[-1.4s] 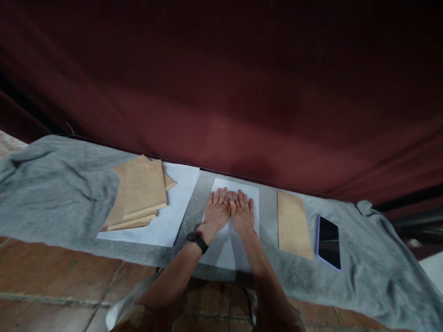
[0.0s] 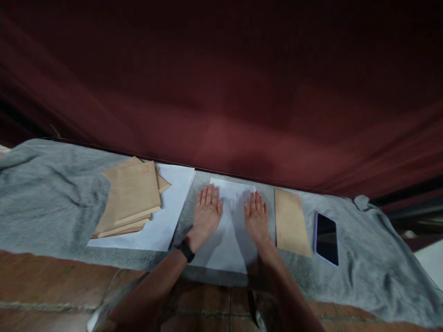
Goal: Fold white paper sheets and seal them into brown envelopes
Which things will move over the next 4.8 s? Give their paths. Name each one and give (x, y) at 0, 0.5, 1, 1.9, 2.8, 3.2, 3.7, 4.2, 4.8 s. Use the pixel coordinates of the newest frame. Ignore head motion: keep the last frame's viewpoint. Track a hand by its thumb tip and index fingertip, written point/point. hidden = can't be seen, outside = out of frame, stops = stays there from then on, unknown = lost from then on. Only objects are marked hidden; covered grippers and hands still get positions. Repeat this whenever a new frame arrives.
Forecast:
white paper sheet: (230, 221) (230, 221) (228, 222) (231, 216) (232, 208) (231, 210) (229, 207) (231, 208) (232, 209)
left hand: (220, 205)/(216, 191) (221, 234)/(220, 215) (205, 223)/(206, 210) (199, 219)/(206, 211) (205, 214)/(205, 201) (202, 214)/(203, 203) (229, 220)/(236, 204) (224, 206)/(222, 193) (218, 205)/(213, 191)
right hand: (246, 208)/(251, 196) (238, 235)/(242, 218) (257, 228)/(256, 220) (261, 234)/(251, 224) (257, 219)/(255, 221) (258, 221)/(257, 221) (227, 214)/(228, 202) (232, 207)/(236, 197) (248, 207)/(255, 198)

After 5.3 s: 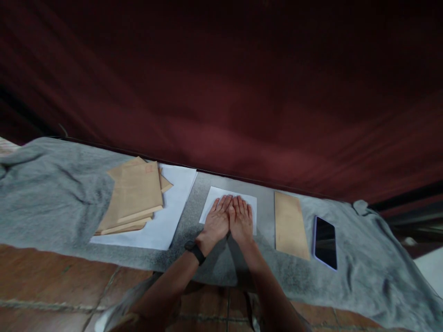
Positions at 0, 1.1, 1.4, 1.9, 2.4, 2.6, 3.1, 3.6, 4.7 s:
left hand: (229, 214)/(234, 201) (224, 204)/(224, 192) (228, 205)/(231, 194) (221, 202)/(217, 190) (219, 209)/(216, 195) (224, 220)/(227, 205) (212, 212)/(210, 200) (214, 206)/(210, 193) (208, 209)/(206, 191)
right hand: (232, 209)/(234, 199) (240, 207)/(243, 197) (232, 205)/(233, 195) (240, 206)/(248, 196) (239, 215)/(243, 202) (230, 222)/(231, 208) (239, 222)/(244, 209) (228, 225)/(229, 208) (254, 224)/(255, 213)

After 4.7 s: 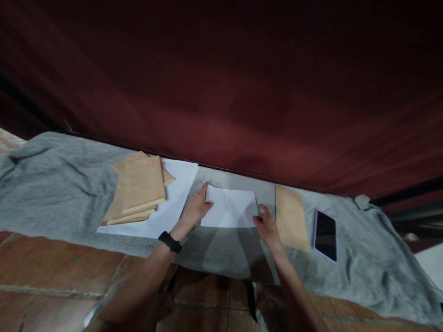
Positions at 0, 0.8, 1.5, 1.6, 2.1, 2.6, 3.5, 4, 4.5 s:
left hand: (210, 203)/(208, 185) (230, 212)/(234, 197) (223, 206)/(222, 192) (221, 205)/(219, 191) (212, 205)/(208, 191) (225, 227)/(231, 209) (225, 210)/(224, 196) (230, 205)/(233, 193) (223, 202)/(222, 188)
right hand: (255, 217)/(256, 206) (229, 206)/(228, 194) (233, 206)/(238, 194) (236, 207)/(241, 194) (247, 211)/(254, 198) (229, 228)/(233, 210) (242, 213)/(245, 200) (232, 202)/(233, 193) (239, 204)/(244, 193)

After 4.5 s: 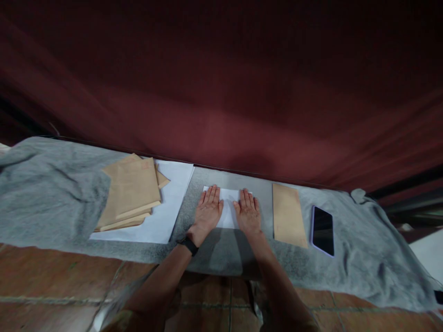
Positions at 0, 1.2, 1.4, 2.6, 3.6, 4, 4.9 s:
left hand: (220, 202)/(219, 189) (226, 227)/(230, 210) (224, 226)/(228, 210) (221, 217)/(220, 201) (219, 204)/(216, 191) (214, 205)/(210, 191) (224, 220)/(226, 203)
right hand: (236, 203)/(241, 192) (228, 221)/(228, 205) (227, 223)/(230, 207) (236, 215)/(240, 201) (234, 206)/(240, 194) (240, 209)/(246, 196) (237, 218)/(237, 203)

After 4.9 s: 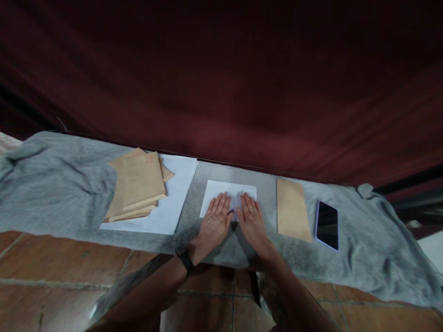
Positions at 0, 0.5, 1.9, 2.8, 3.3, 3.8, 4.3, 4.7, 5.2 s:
white paper sheet: (230, 201) (230, 201) (230, 201) (236, 196) (239, 197) (230, 203) stops
left hand: (228, 214)/(230, 197) (228, 211)/(231, 196) (214, 198)/(211, 185) (217, 189)/(221, 184) (223, 202)/(222, 191) (207, 197)/(207, 177) (216, 198)/(219, 186) (233, 207)/(235, 194) (227, 201)/(227, 188)
right hand: (240, 212)/(241, 197) (233, 210)/(233, 197) (245, 203)/(252, 191) (232, 210)/(232, 194) (258, 200)/(255, 194) (254, 217)/(254, 204) (258, 212)/(259, 203) (232, 205)/(233, 193) (233, 202)/(236, 191)

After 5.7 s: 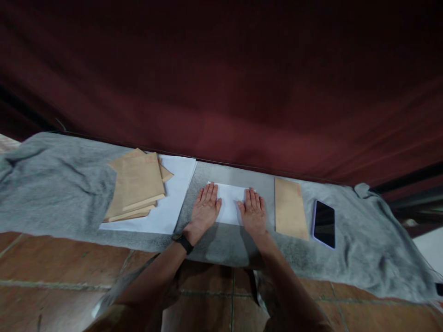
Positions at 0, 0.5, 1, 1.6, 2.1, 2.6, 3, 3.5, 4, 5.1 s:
white paper sheet: (230, 204) (230, 204) (228, 202) (230, 203) (231, 203) (233, 204) (233, 204) (234, 203) (231, 193) (232, 216)
left hand: (218, 200)/(215, 187) (214, 202)/(211, 187) (230, 215)/(234, 200) (235, 212)/(237, 198) (229, 207)/(230, 193) (215, 199)/(213, 186) (215, 199)/(212, 186) (216, 198)/(213, 186) (198, 178)/(199, 169) (220, 214)/(221, 210)
right hand: (240, 204)/(247, 191) (248, 208)/(258, 195) (233, 212)/(233, 199) (236, 205)/(234, 194) (240, 204)/(245, 191) (255, 206)/(259, 198) (251, 208)/(255, 206) (247, 204)/(248, 200) (254, 209)/(241, 204) (249, 210)/(247, 199)

